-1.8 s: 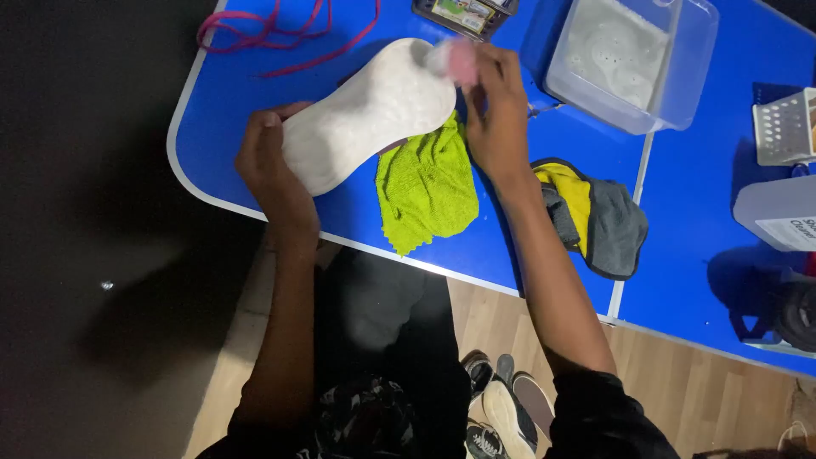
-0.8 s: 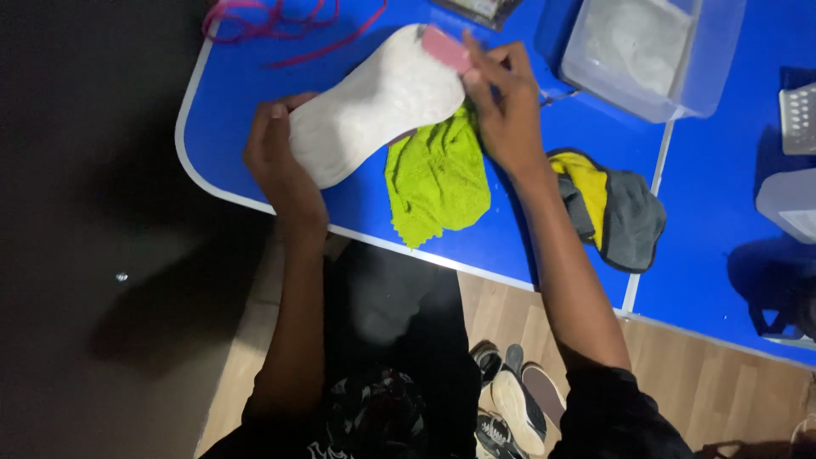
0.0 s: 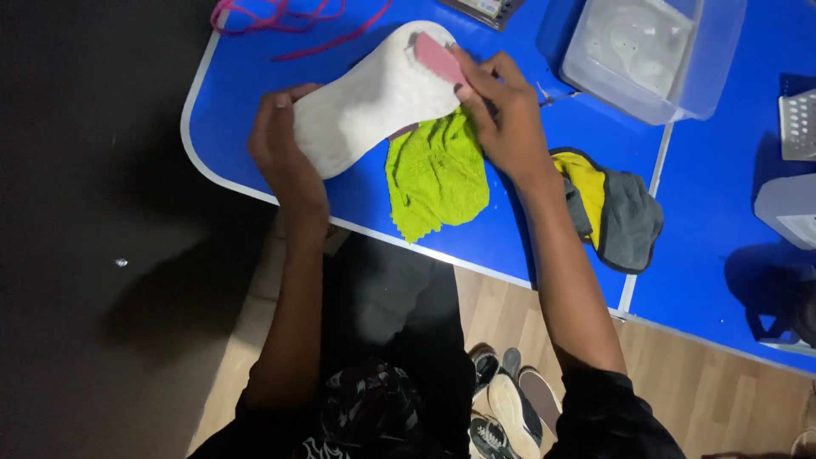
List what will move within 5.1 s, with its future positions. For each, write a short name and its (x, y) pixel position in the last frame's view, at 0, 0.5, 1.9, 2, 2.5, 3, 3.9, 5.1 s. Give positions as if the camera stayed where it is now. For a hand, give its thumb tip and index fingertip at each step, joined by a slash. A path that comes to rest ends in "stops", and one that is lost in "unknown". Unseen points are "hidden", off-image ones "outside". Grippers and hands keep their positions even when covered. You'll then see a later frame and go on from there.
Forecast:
maroon shoe with white sole: (376, 98) (391, 95) (380, 93) (376, 99) (359, 99) (363, 103) (376, 104) (374, 98)
pink scrub brush: (441, 61) (728, 36) (669, 23) (590, 31) (425, 48) (438, 53) (418, 93) (420, 90)
left hand: (288, 99)/(308, 90) (300, 96)/(325, 87) (289, 96)/(315, 88) (287, 99)/(316, 93) (278, 97)/(308, 85) (285, 101)/(312, 91) (291, 102)/(308, 85) (280, 97)/(316, 89)
right hand: (459, 87)/(458, 44) (729, 43)/(727, 45) (693, 42)/(690, 31) (603, 38)/(608, 34) (439, 60)/(453, 68) (455, 62)/(463, 71) (438, 131)/(437, 105) (438, 133)/(429, 127)

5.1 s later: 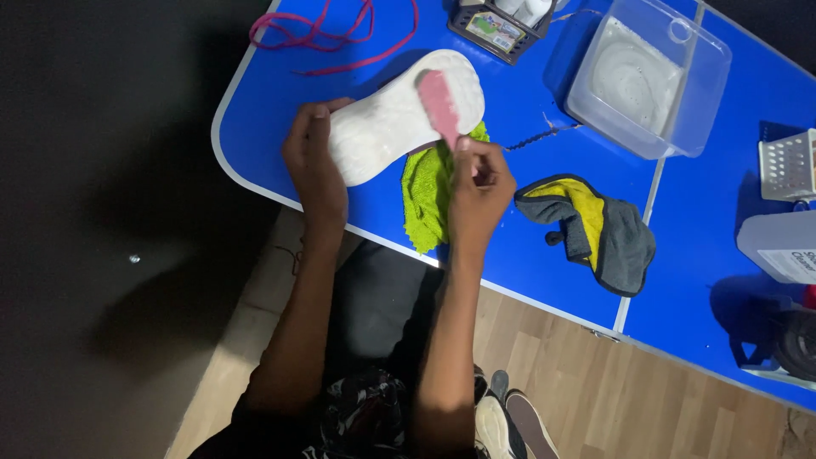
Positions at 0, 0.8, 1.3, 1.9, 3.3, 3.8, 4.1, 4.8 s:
pink scrub brush: (442, 111) (436, 116) (437, 118) (415, 139) (413, 147) (419, 131) stops
right hand: (455, 151)/(448, 145) (457, 147)/(449, 154) (458, 145)/(451, 151) (439, 155)/(437, 161) (435, 168)/(426, 163) (434, 161)/(430, 156) stops

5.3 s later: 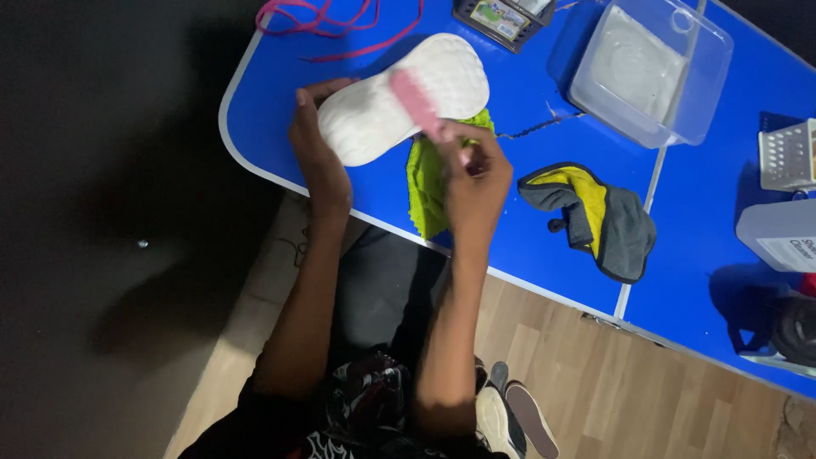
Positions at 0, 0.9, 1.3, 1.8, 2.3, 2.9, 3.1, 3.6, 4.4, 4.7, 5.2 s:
pink scrub brush: (420, 107) (401, 129) (384, 163) (421, 116) (433, 108) (409, 126) (436, 113) (418, 124) (412, 137) (422, 127) (399, 147)
left hand: (306, 100)/(344, 85) (277, 109)/(352, 91) (284, 106)/(357, 97) (317, 94)/(357, 87) (321, 95)/(353, 87) stops
right hand: (445, 137)/(442, 129) (436, 154)/(424, 149) (412, 175)/(409, 191) (440, 153)/(424, 182) (450, 150)/(433, 177) (433, 155)/(424, 191) (459, 145)/(443, 176) (448, 152)/(440, 134) (449, 154)/(437, 151) (456, 150)/(447, 144) (437, 157)/(426, 155)

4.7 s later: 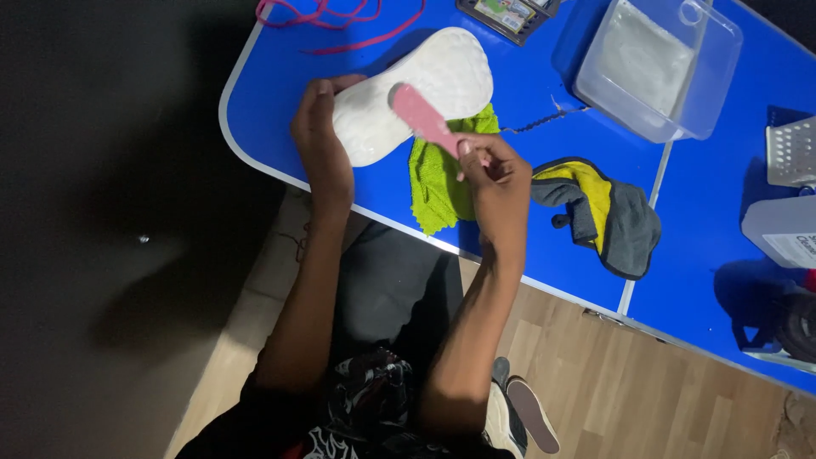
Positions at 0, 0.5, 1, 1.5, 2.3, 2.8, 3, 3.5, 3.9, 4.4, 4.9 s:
pink scrub brush: (427, 121) (404, 142) (408, 132) (409, 142) (433, 109) (432, 114) (412, 127) (411, 133) (457, 104) (455, 104) (430, 119)
right hand: (462, 145)/(452, 138) (442, 152)/(430, 150) (446, 151)/(437, 148) (449, 151)/(440, 150) (455, 141)/(450, 138) (458, 144)/(453, 139) (434, 157)/(434, 147) (431, 158)/(434, 138) (466, 141)/(462, 130) (462, 140)/(464, 121) (447, 150)/(445, 133)

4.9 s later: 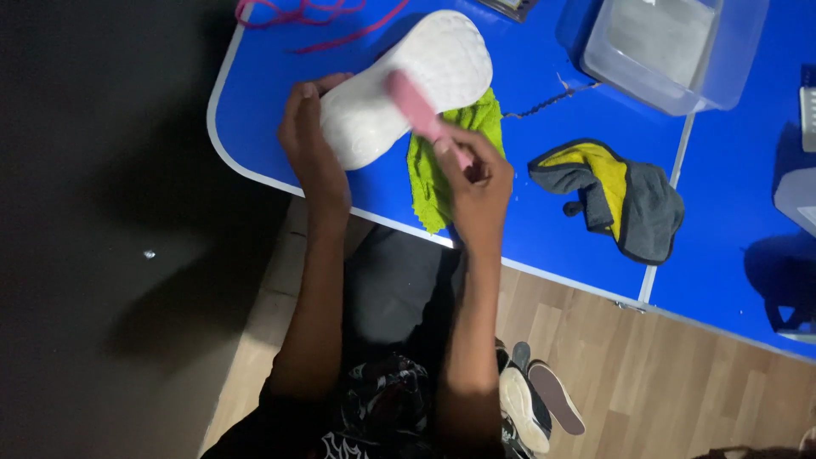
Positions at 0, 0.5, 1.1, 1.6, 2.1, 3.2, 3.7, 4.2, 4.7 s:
maroon shoe with white sole: (404, 89) (394, 80) (397, 79) (401, 88) (395, 93) (404, 92) (381, 101) (391, 108) (386, 103)
pink scrub brush: (421, 112) (433, 102) (430, 111) (634, 195) (615, 63) (486, 210) (739, 276) hidden hidden
grey and yellow cloth: (615, 198) (615, 198) (615, 198) (599, 179) (554, 81) (388, 187) (546, 154) stops
left hand: (314, 93)/(338, 80) (294, 96)/(315, 65) (297, 88)/(301, 60) (318, 93)/(315, 68) (306, 102)/(323, 74) (252, 127)/(302, 72) (278, 114)/(301, 88) (282, 122)/(309, 87) (274, 124)/(308, 91)
right hand: (441, 144)/(437, 126) (449, 137)/(445, 134) (454, 150)/(447, 142) (572, 202)/(652, 168) (584, 103)/(624, 36) (405, 201)/(397, 183) (639, 242)/(677, 189) unknown

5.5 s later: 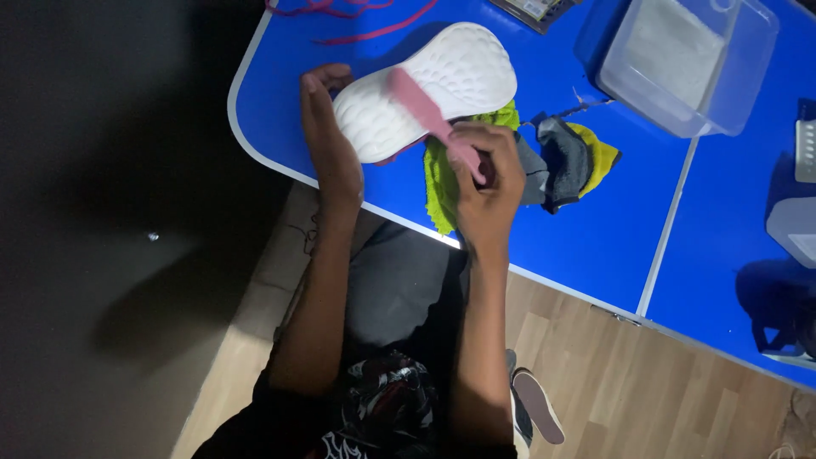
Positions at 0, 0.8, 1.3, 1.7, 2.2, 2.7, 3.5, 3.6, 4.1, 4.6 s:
pink scrub brush: (427, 112) (466, 119) (433, 112) (435, 93) (432, 123) (418, 133) (408, 142) (446, 101) (412, 144) (679, 66)
left hand: (322, 87)/(338, 69) (329, 85)/(343, 72) (329, 84)/(348, 75) (327, 85)/(349, 80) (336, 89)/(356, 84) (333, 90)/(364, 83) (332, 90)/(365, 73) (335, 91)/(367, 72) (336, 91)/(355, 74) (350, 94)/(363, 72)
right hand: (452, 147)/(452, 140) (523, 133)/(517, 110) (476, 135)/(464, 143) (468, 140)/(457, 135) (471, 152)/(460, 156) (466, 152)/(448, 188) (442, 158)/(439, 200) (459, 143)/(450, 186) (449, 154)/(452, 176) (680, 102)/(675, 99)

